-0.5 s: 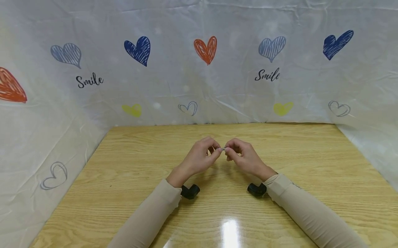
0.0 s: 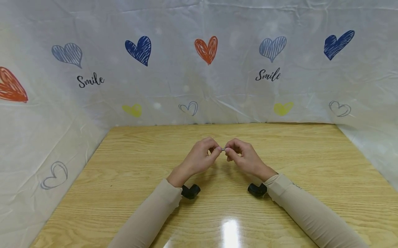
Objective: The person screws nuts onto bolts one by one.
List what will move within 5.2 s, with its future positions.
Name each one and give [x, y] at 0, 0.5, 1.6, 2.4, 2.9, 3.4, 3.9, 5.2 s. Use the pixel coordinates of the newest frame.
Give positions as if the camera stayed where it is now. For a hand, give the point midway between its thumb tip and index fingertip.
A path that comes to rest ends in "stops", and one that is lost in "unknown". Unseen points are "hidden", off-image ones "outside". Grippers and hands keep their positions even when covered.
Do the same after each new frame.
small silver bolt: [224, 149] [223, 149] [223, 149] [223, 150] [222, 150] [221, 150] [217, 148] [209, 146]
small silver nut: [220, 149] [219, 150] [219, 149] [219, 150] [219, 150] [218, 149] [214, 148] [205, 146]
left hand: [209, 150] [209, 150] [209, 150] [208, 152] [209, 152] [207, 151] [203, 149] [194, 147]
right hand: [213, 149] [213, 149] [212, 150] [212, 151] [212, 151] [210, 151] [206, 149] [199, 146]

